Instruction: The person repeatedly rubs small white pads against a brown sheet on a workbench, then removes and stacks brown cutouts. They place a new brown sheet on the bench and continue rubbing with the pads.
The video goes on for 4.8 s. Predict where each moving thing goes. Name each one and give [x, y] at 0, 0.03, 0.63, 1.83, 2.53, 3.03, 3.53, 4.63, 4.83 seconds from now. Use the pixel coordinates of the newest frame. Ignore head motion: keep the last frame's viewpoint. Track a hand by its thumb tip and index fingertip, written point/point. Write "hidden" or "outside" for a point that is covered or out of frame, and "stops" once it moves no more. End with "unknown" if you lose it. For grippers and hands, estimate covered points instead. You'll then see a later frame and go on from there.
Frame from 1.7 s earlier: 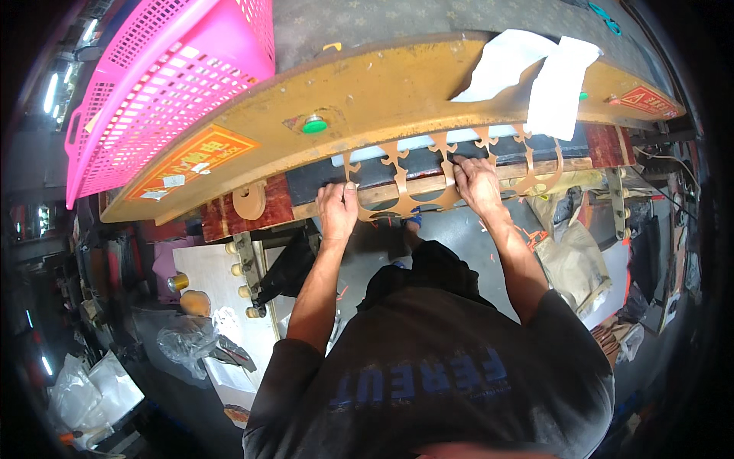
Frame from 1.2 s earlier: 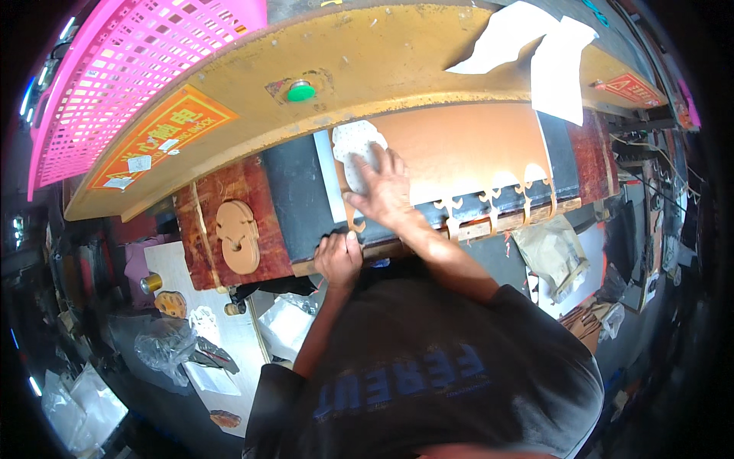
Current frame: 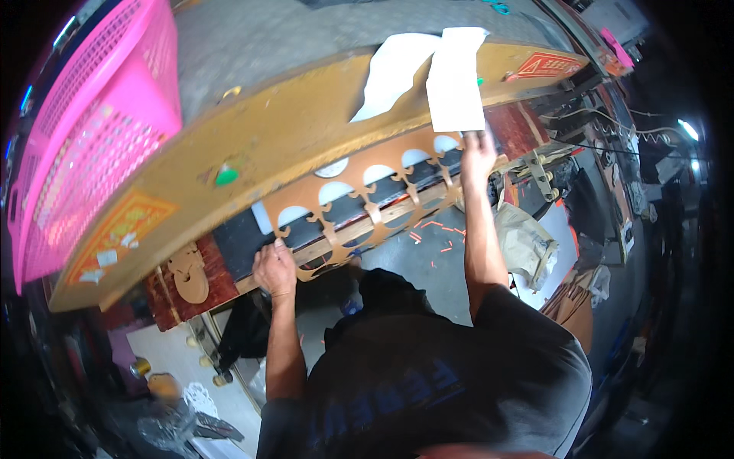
white sole-shaped cutting pad: [330, 165] [330, 165] hidden [400, 195] [381, 154] hidden hidden [431, 167] [433, 172]
large brown sheet with cut holes: [358, 174] [358, 173] [342, 182] [377, 213] [363, 177] [358, 173] [357, 178] [377, 204] [379, 204]
red wooden sliding table with black mat: [358, 189] [357, 186] [343, 186] [369, 226] [363, 188] [358, 176] [357, 178] [371, 214] [375, 214]
left hand: [281, 245]/[281, 255] [278, 238]/[277, 247] [270, 212]/[269, 224] [386, 298]/[379, 297] [351, 236]/[344, 238] [326, 195]/[320, 199] [322, 192]/[316, 197] [372, 285]/[367, 289] [374, 286]/[370, 290]
right hand: [451, 133]/[456, 120] [464, 118]/[469, 106] [384, 176]/[387, 174] [399, 229]/[398, 208] [445, 153]/[451, 140] [454, 118]/[461, 103] [398, 171]/[397, 165] [428, 195]/[429, 173] [430, 200]/[431, 180]

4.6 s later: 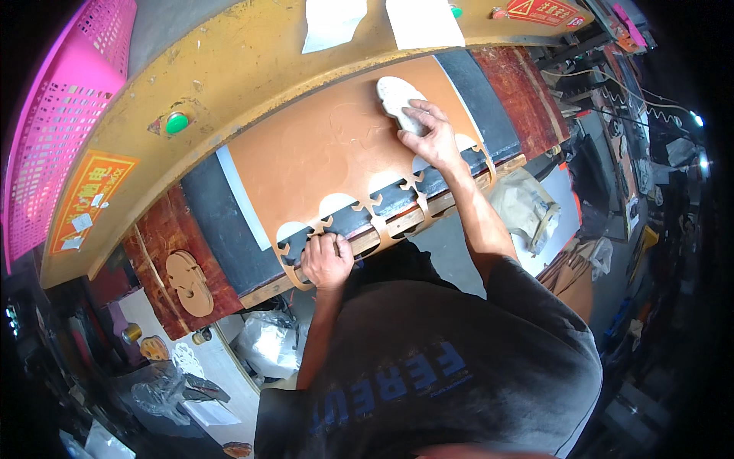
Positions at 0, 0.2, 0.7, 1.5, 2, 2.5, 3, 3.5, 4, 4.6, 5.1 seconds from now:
white sole-shaped cutting pad: [403, 104] [406, 112] [395, 80] [395, 80] [395, 80] [401, 95] [449, 101] [435, 81] hidden hidden [400, 72]
large brown sheet with cut holes: [344, 147] [349, 148] [341, 123] [350, 116] [330, 109] [354, 135] [367, 150] [353, 128] [360, 123] [349, 124] [338, 107]
red wooden sliding table with black mat: [338, 158] [340, 158] [333, 141] [332, 134] [326, 144] [339, 153] [348, 158] [338, 152] [360, 121] [346, 121] [333, 131]
left hand: [339, 236]/[334, 241] [342, 237]/[337, 242] [321, 200]/[316, 204] [284, 147]/[280, 154] [296, 166]/[292, 174] [333, 225]/[327, 228] [348, 249]/[344, 253] [317, 210]/[312, 215] [274, 165]/[267, 167] [272, 176]/[263, 180] [294, 207]/[291, 215]
right hand: [402, 137]/[403, 113] [405, 143]/[407, 121] [426, 98]/[435, 79] [406, 102]/[404, 96] [416, 115]/[418, 116] [400, 128]/[399, 103] [449, 131]/[449, 112] [464, 101]/[473, 84] [426, 93]/[434, 72] [403, 128]/[407, 130] [395, 102]/[401, 78]

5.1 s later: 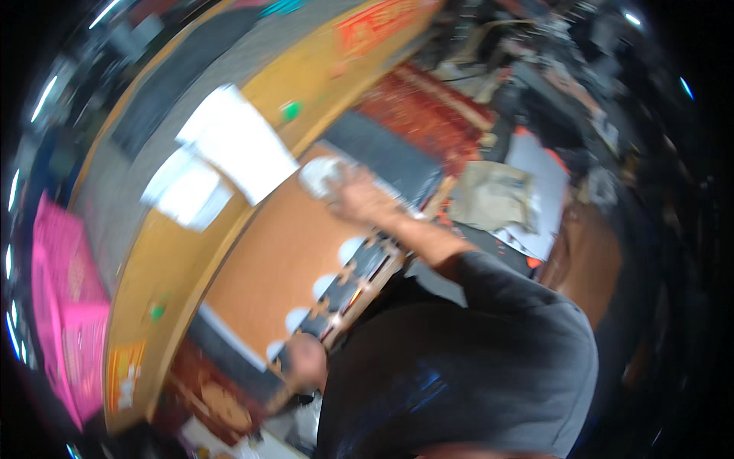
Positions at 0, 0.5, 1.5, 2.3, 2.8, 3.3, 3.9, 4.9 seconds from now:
white sole-shaped cutting pad: [323, 178] [328, 123] [401, 120] stops
large brown sheet with cut holes: [287, 252] [271, 212] [264, 215] [246, 212] [256, 201] stops
red wooden sliding table with black mat: [300, 247] [301, 194] [271, 216] stops
bunch of brown sole-shaped cutouts: hidden hidden hidden [192, 221] [272, 272] [272, 223] [268, 139] [359, 174]
left hand: [302, 337]/[303, 343] [276, 317]/[279, 322] [249, 342]/[260, 344] [231, 325]/[235, 328] [248, 296]/[258, 304] [294, 267]/[304, 277] [310, 254]/[320, 263] [357, 207]/[374, 206]
right hand: [336, 206]/[329, 177] [333, 147]/[334, 132] [408, 184]/[410, 174] [197, 220]/[194, 219] [295, 275]/[258, 273] [305, 226]/[274, 232] [299, 147]/[273, 138] [386, 189]/[356, 176]

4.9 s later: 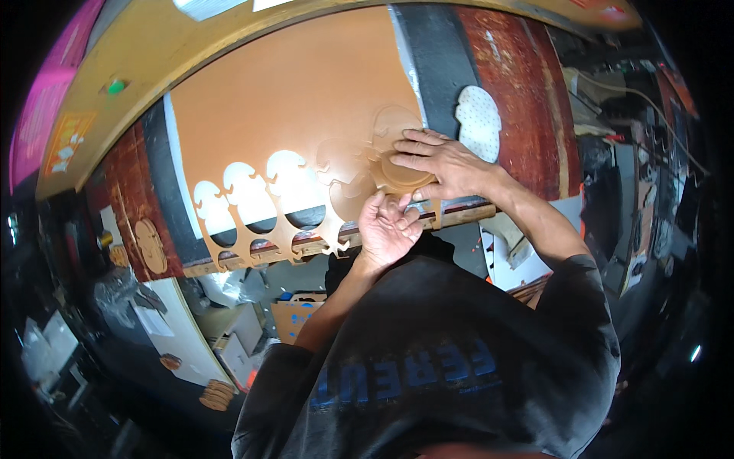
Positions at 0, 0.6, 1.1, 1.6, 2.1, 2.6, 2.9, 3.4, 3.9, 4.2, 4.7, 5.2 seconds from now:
bunch of brown sole-shaped cutouts: [401, 158] [325, 80] [211, 184] [198, 193] [204, 212] [192, 223] [200, 221] [254, 249] [456, 250] [473, 239] [487, 253] [403, 280]
left hand: [377, 191]/[392, 205] [332, 167]/[375, 170] [259, 169]/[250, 160] [252, 187]/[241, 171] [257, 200]/[249, 182] [229, 171]/[243, 164] [243, 191]/[251, 176] [283, 194]/[296, 180] [397, 170]/[397, 175] [433, 153]/[409, 159] [412, 157]/[413, 172] [330, 225]/[339, 222]
right hand: [416, 190]/[398, 159] [404, 86]/[388, 60] [279, 124]/[277, 110] [264, 134]/[259, 138] [258, 151]/[256, 152] [261, 155]/[260, 149] [269, 173]/[280, 156] [301, 210]/[306, 183] [416, 200]/[418, 192] [429, 205]/[431, 199] [579, 301]/[581, 299] [449, 271]/[446, 275]

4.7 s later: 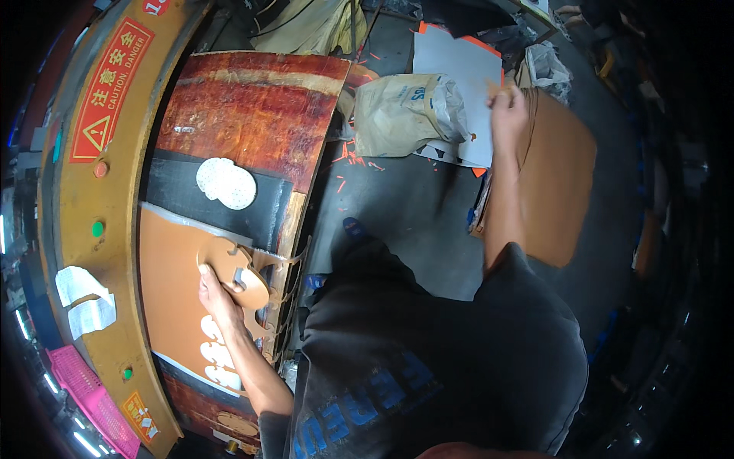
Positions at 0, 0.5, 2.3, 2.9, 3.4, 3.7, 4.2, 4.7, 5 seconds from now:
bunch of brown sole-shaped cutouts: [235, 273] [265, 324] [239, 423] stops
beige and white woven sack: [409, 115] [409, 115] [409, 115] [422, 110] [410, 81] [406, 100] [394, 106] stops
left hand: [201, 265]/[219, 262] [240, 329]/[247, 320] [322, 312]/[326, 307] [356, 275]/[356, 281] [372, 250]/[372, 255] [369, 274]/[368, 277] [317, 333]/[319, 335] [347, 283]/[351, 284] [362, 308]/[356, 316]
right hand: [494, 92]/[497, 86] [410, 219]/[412, 224] [436, 226]/[434, 229] [438, 128]/[434, 130] [401, 115]/[397, 120] [388, 132]/[390, 136] [379, 150]/[380, 153] [453, 189]/[453, 191] [471, 159]/[474, 156]

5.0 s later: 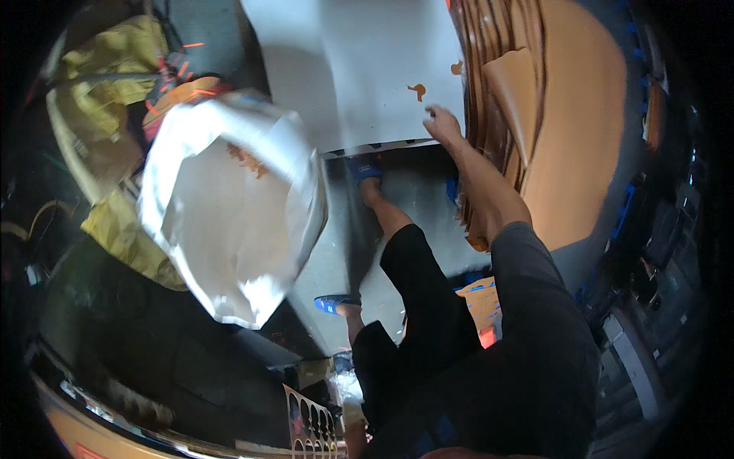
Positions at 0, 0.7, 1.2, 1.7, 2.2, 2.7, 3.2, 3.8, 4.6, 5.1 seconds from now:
white sole-shaped cutting pad: [213, 457] [213, 457] [213, 457] [213, 457] [213, 457] [213, 457] outside outside stops
large brown sheet with cut holes: [250, 453] [250, 453] [250, 453] [250, 453] [250, 453] [250, 453] [254, 442] [250, 436] stops
small brown scrap: [417, 91] [443, 70] [437, 71] [299, 282] hidden hidden hidden hidden hidden hidden
small brown scrap: [456, 68] [447, 70] [440, 68] [303, 334] hidden hidden hidden hidden hidden hidden
left hand: [357, 419]/[357, 419] [357, 431]/[367, 434] [395, 413]/[401, 415] [388, 396]/[396, 394] [354, 440]/[353, 434] outside/[322, 457] [316, 452]/[317, 449] [330, 456]/outside [332, 453]/[331, 449] [333, 453]/[332, 450]
right hand: [425, 123]/[427, 110] [446, 78]/[451, 76] [438, 79]/[442, 77] [299, 296]/[272, 261] [335, 408]/[338, 404] [276, 452]/[274, 446] [236, 450]/[226, 442] [266, 447]/[260, 438] [267, 443]/[261, 433] [265, 438]/[259, 428]

